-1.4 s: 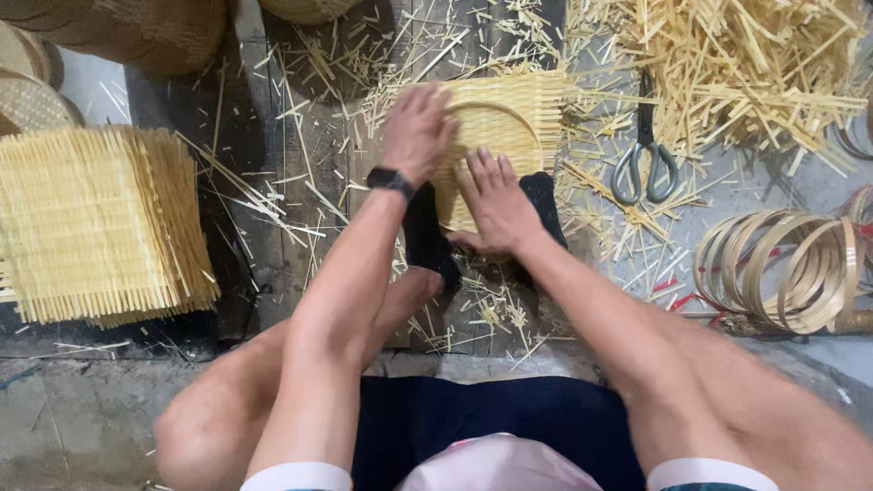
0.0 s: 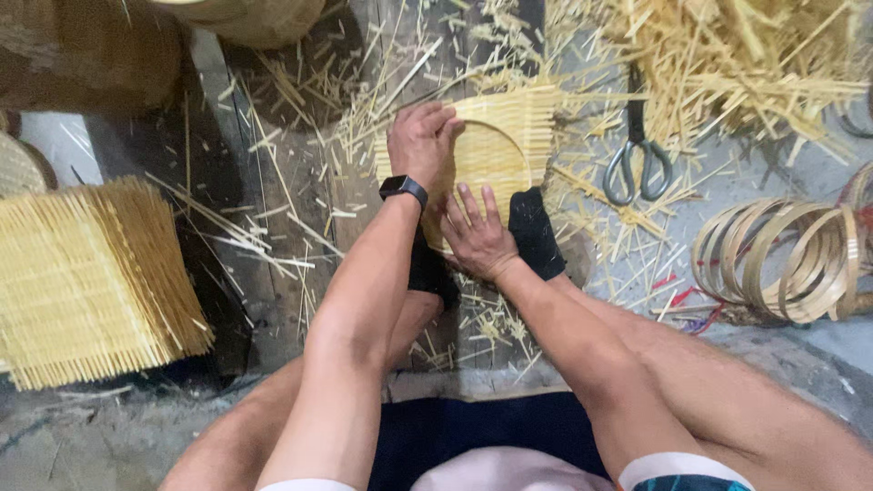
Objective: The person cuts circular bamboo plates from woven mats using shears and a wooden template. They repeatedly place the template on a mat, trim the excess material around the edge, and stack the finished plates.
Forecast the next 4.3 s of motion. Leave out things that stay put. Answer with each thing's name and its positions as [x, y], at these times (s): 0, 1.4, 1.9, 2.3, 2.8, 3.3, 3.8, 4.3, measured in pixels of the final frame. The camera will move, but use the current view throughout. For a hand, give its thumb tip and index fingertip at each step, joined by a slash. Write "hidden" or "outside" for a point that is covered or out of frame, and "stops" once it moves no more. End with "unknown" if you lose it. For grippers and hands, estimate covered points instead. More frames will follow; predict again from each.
woven bamboo mat for round plate: [480, 161] [474, 159] [467, 197] [469, 198] [457, 201] [490, 186] [508, 185] [510, 207]
bamboo rim hoop: [473, 177] [470, 183] [467, 197] [469, 194] [457, 201] [490, 186] hidden hidden
round wooden template with handle: hidden hidden hidden hidden hidden hidden [508, 188] [504, 209]
left hand: [458, 128]/[452, 117] [455, 123]/[453, 118] [459, 126]/[450, 139] [427, 126]/[402, 98] [405, 177]/[405, 187] [442, 170]/[436, 153] [503, 262]/[512, 248] [406, 216]/[408, 200]
right hand: [443, 252]/[443, 215] [450, 224]/[448, 185] [493, 120]/[500, 147] [425, 120]/[437, 124] [402, 141]/[439, 150] [614, 147]/[626, 135] [627, 207]/[636, 186] [493, 239]/[490, 165]

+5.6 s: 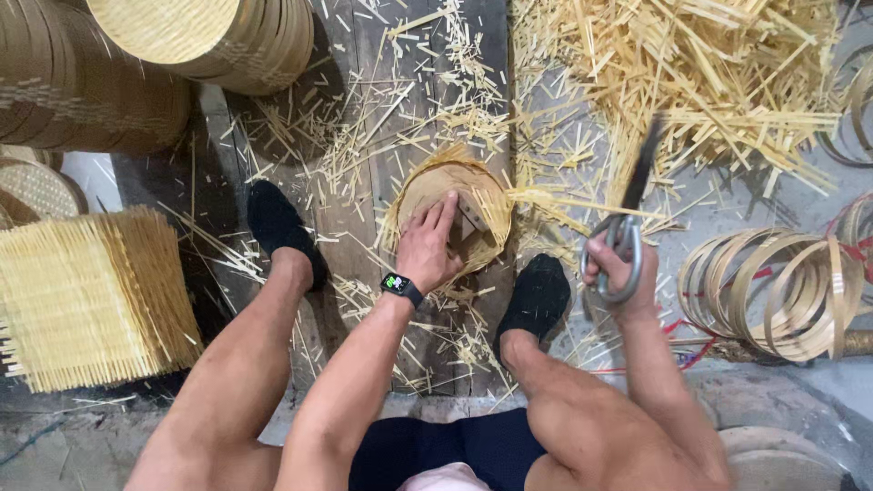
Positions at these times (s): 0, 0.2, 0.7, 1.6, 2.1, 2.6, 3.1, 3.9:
large metal shears: [629, 218] [603, 223] [586, 208] [566, 220] [543, 211] [551, 206] [543, 204] [546, 199]
left hand: [456, 258]/[450, 193] [456, 257]/[451, 191] [472, 239]/[427, 192] [465, 261]/[454, 193] [480, 250]/[438, 188] [469, 262]/[462, 190] [490, 232]/[452, 197] [472, 250]/[468, 201]
right hand: [592, 244]/[597, 240] [560, 233]/[557, 236] [552, 234]/[564, 244] [548, 241]/[566, 248] [556, 225]/[570, 213] [561, 218]/[578, 204] [556, 217]/[575, 202] [560, 207]/[575, 199]

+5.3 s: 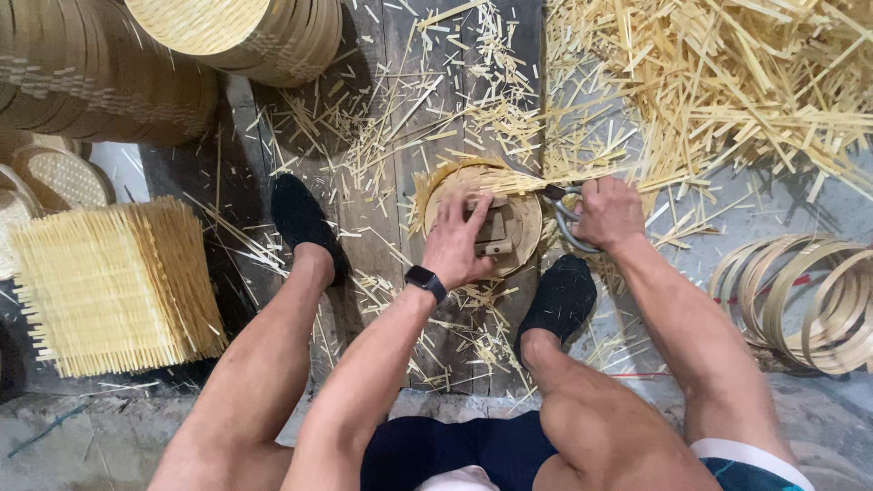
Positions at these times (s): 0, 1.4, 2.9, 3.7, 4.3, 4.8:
woven bamboo mat for round plate: [479, 215] [477, 211] [479, 225] [479, 227] [477, 231] [491, 235]
round wooden template with handle: [483, 221] [478, 215] [479, 225] [479, 229] [477, 233] [490, 239]
large metal shears: [557, 195] [562, 200] [565, 190] [562, 190] [623, 156] [629, 171]
left hand: [484, 264]/[486, 192] [516, 219]/[462, 185] [500, 267]/[515, 206] [491, 266]/[480, 195] [455, 188]/[444, 176] [477, 185]/[472, 181]
right hand: [581, 204]/[594, 196] [567, 215]/[591, 203] [579, 209]/[596, 199] [567, 209]/[599, 199] [611, 210]/[636, 190] [534, 210]/[538, 208]

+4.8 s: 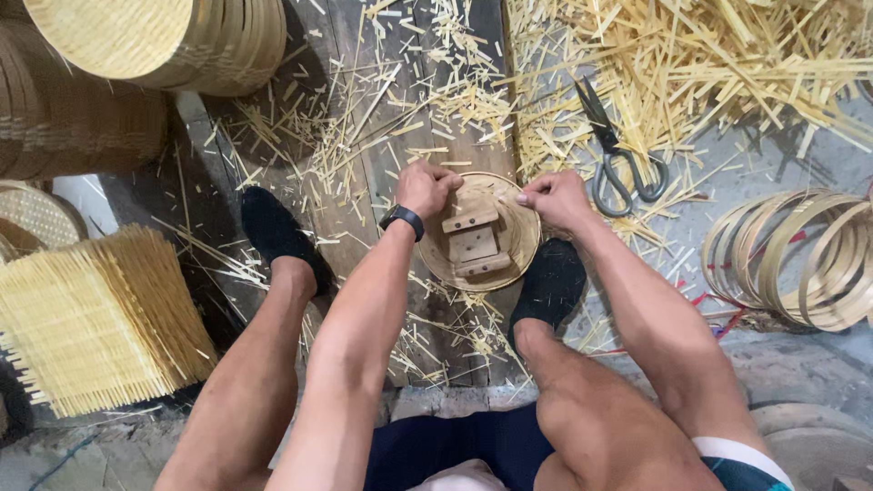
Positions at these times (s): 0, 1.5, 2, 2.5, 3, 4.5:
woven bamboo mat for round plate: [477, 230] [475, 206] [475, 185] [498, 174] [500, 175] [438, 206]
bamboo rim hoop: [477, 230] [475, 206] [475, 185] [498, 174] [500, 175] [438, 206]
round wooden template with handle: [477, 235] [476, 206] [493, 201] [509, 193] [510, 195] [468, 215]
left hand: [458, 180]/[454, 175] [464, 257]/[467, 261] [448, 238]/[439, 206] [480, 196]/[466, 169] [469, 191]/[472, 175] [368, 167]/[383, 185]
right hand: [520, 200]/[525, 198] [518, 233]/[517, 236] [502, 229]/[533, 182] [496, 214]/[532, 184] [500, 219]/[531, 186] [539, 232]/[540, 223]

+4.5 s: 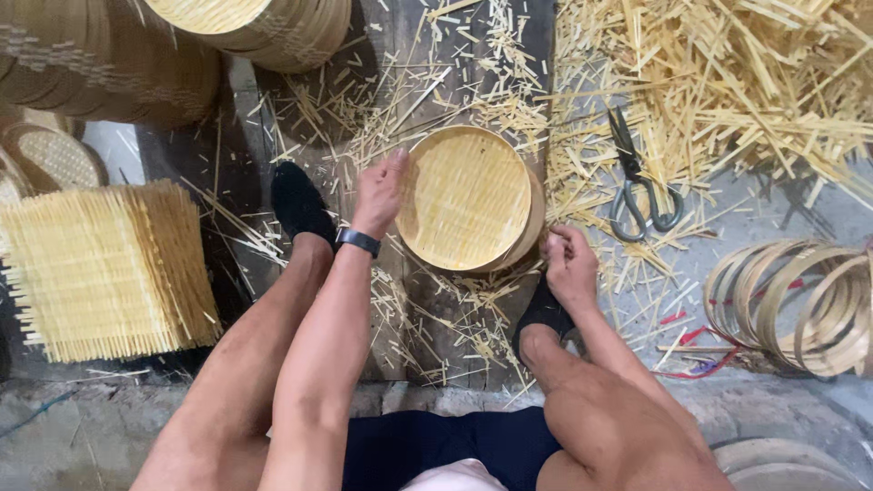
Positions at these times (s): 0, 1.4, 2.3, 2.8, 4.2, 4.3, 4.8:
woven bamboo mat for round plate: [464, 198] outside stops
bamboo rim hoop: [464, 198] outside stops
square woven bamboo mat: [93, 273] [93, 273] [86, 292] [111, 287] [466, 181] [493, 210] [487, 188]
left hand: [403, 152]/[412, 173] [465, 34]/[444, 20] [173, 279]/[155, 282] [205, 290]/[170, 286] [405, 286]/[422, 253] [452, 291]/[468, 261] [426, 200]/[418, 191]
right hand: [552, 240]/[552, 232] [556, 260]/[558, 254] [558, 241]/[547, 252] [552, 243]/[545, 249] [575, 244]/[569, 227] [580, 218]/[568, 209] [550, 200]/[554, 198]

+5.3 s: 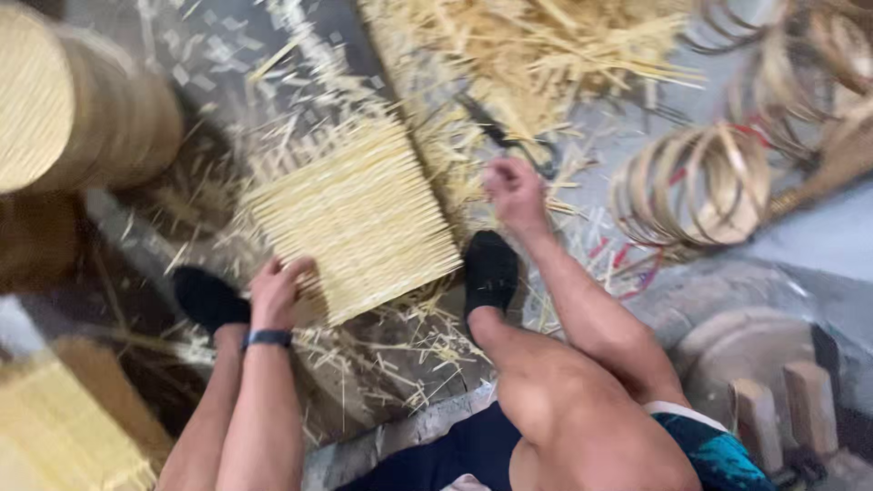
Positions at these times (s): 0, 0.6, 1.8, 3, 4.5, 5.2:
square woven bamboo mat: [352, 218] [408, 216] stops
bamboo rim hoop: hidden outside [543, 348] [438, 286] [410, 195] [412, 194]
left hand: [308, 262]/[303, 253] [282, 210]/[252, 199] [384, 219]/[440, 269] [273, 245]/[295, 291] [345, 222]/[341, 221] [347, 223]/[339, 218]
right hand: [488, 172]/[489, 167] [827, 152]/[829, 147] [429, 298]/[443, 279] [500, 186]/[462, 160] [463, 164]/[472, 149] [464, 159]/[472, 146]

